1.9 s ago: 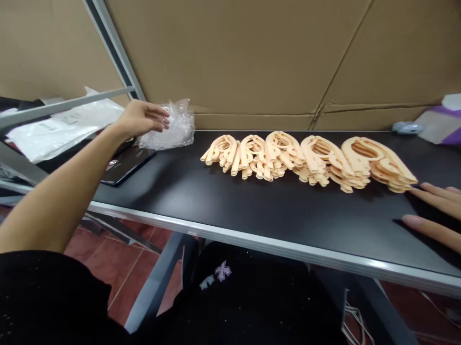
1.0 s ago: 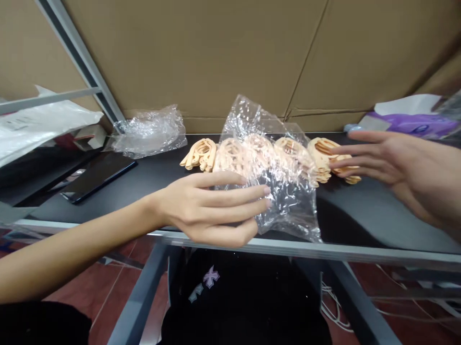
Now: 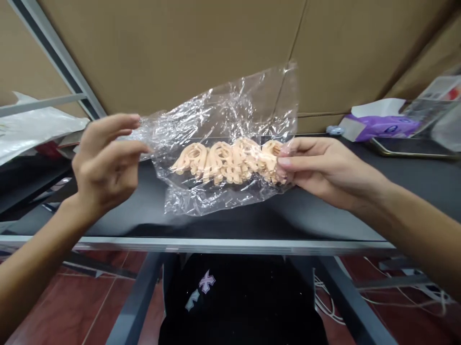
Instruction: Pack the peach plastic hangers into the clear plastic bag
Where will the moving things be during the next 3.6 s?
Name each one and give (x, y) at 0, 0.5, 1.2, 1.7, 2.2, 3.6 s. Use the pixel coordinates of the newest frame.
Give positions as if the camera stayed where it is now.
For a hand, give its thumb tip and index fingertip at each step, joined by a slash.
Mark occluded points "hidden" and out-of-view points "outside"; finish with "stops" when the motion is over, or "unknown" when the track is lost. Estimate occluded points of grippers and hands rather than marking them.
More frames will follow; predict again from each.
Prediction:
clear plastic bag: (227, 146) (176, 117) (221, 244) (219, 239) (218, 237) (207, 218)
left hand: (141, 153)/(151, 153) (145, 174)/(135, 130) (159, 206)/(178, 204) (171, 189)/(175, 197) (162, 178)/(159, 189) (196, 242)/(194, 186)
right hand: (273, 165)/(282, 157) (229, 198)/(224, 211) (262, 219)/(245, 211) (264, 220)/(239, 213) (263, 220)/(236, 209) (254, 174)/(254, 171)

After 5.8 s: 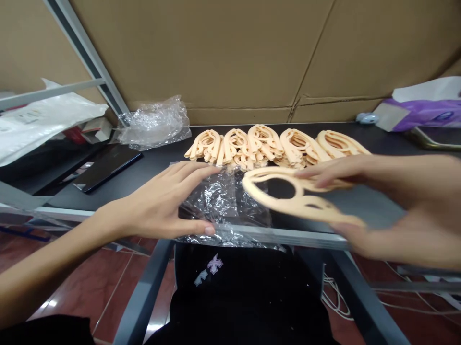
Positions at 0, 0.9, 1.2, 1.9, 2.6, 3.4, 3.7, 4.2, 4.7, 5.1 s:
clear plastic bag: (223, 206) (248, 207) (249, 211) (247, 214) (248, 211) stops
peach folding hanger: (299, 195) (243, 197) (234, 199) (231, 200) (232, 196) (226, 191) stops
peach folding hanger: (342, 146) (342, 146) (342, 146) (342, 146) (342, 146) (342, 146) (356, 143) (361, 144) (324, 175) (280, 213)
left hand: (216, 231)/(219, 170) (251, 235)/(250, 178) (252, 235)/(248, 177) (252, 233)/(247, 177) (255, 235)/(248, 179) (239, 219)/(240, 178) (240, 214)/(243, 179) (241, 215)/(245, 178) stops
right hand: (308, 214)/(291, 190) (265, 209)/(251, 190) (257, 199)/(250, 192) (245, 202)/(244, 205) (246, 200)/(243, 205) (327, 162)/(336, 140) (338, 160)/(350, 140) (373, 154)/(386, 136) unknown

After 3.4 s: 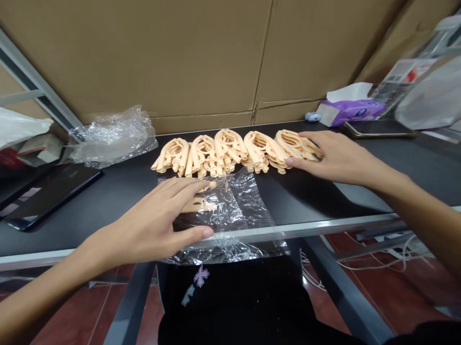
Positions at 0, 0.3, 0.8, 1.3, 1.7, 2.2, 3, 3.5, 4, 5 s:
peach folding hanger: (297, 144) (300, 143) (304, 143) (277, 174) (239, 220) (224, 223) (202, 239) (193, 241) stops
peach folding hanger: hidden hidden hidden (292, 149) (292, 149) (292, 149) (292, 149) (292, 149) (292, 149) (301, 147)
left hand: (211, 229)/(210, 187) (211, 224)/(212, 187) (213, 225)/(214, 186) (214, 223)/(212, 185) (215, 225)/(214, 186) (214, 223)/(215, 185) (221, 224)/(218, 187) (219, 225)/(217, 189) (219, 221)/(219, 191) (219, 220)/(219, 188)
right hand: (285, 160)/(290, 139) (293, 157)/(300, 138) (317, 149)/(324, 133) unknown

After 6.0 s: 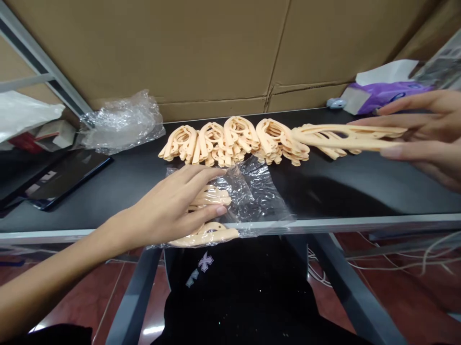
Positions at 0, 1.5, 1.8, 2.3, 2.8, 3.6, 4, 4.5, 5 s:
clear plastic bag: (225, 201) (215, 205) (217, 204) (217, 204) (215, 205) (210, 206) stops
peach folding hanger: (346, 137) (195, 190) (198, 191) (198, 191) (198, 191) hidden hidden hidden hidden
peach folding hanger: (328, 149) (328, 149) (327, 138) (347, 135) (285, 190) (220, 211) (212, 219) (194, 225) (187, 225)
left hand: (221, 207)/(224, 176) (198, 201)/(200, 171) (198, 204)/(205, 173) (195, 193)/(206, 178) (192, 190)/(207, 176) (197, 190)/(208, 175) (198, 189)/(208, 174) (204, 192)/(210, 175) (202, 192)/(215, 179)
right hand: (355, 154)/(375, 120) (264, 162)/(273, 169) (317, 151)/(331, 132) (348, 138)/(364, 129) (311, 206)/(317, 172) (251, 226)/(244, 199) (244, 195)/(238, 201) (230, 202)/(238, 214) (221, 198)/(232, 208)

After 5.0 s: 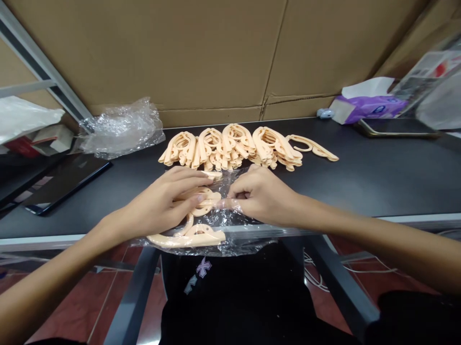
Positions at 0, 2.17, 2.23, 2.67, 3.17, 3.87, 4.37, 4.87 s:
peach folding hanger: (311, 147) (316, 148) (321, 147) (330, 144) (362, 159) (244, 197) (212, 198) (196, 198)
left hand: (203, 195)/(215, 183) (203, 201)/(215, 185) (203, 200)/(215, 185) (202, 202)/(214, 185) (199, 194)/(209, 183) (187, 195)/(197, 182) (188, 202)/(196, 183) (191, 201)/(198, 185)
right hand: (221, 202)/(232, 211) (307, 155)/(308, 141) (312, 154)/(314, 140) (324, 154)/(333, 137) (389, 165)/(390, 146) (262, 214)/(262, 184) (242, 214)/(238, 182) (224, 204)/(227, 210)

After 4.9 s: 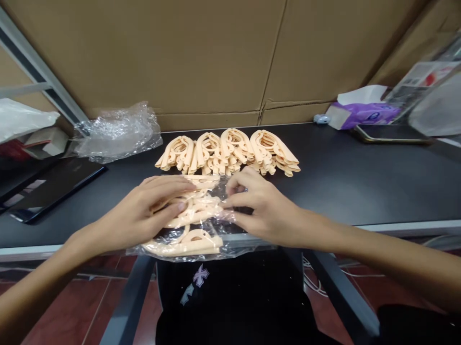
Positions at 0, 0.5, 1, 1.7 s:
clear plastic bag: (209, 217) (210, 220) (213, 222) (199, 237)
peach folding hanger: (194, 206) (178, 198) (180, 204) (182, 213)
left hand: (189, 207)/(197, 191) (229, 269)/(233, 212) (228, 257)/(239, 225) (220, 306)/(210, 294)
right hand: (223, 210)/(226, 217) (269, 182)/(248, 181) (259, 184)/(249, 190) (257, 204)/(255, 203)

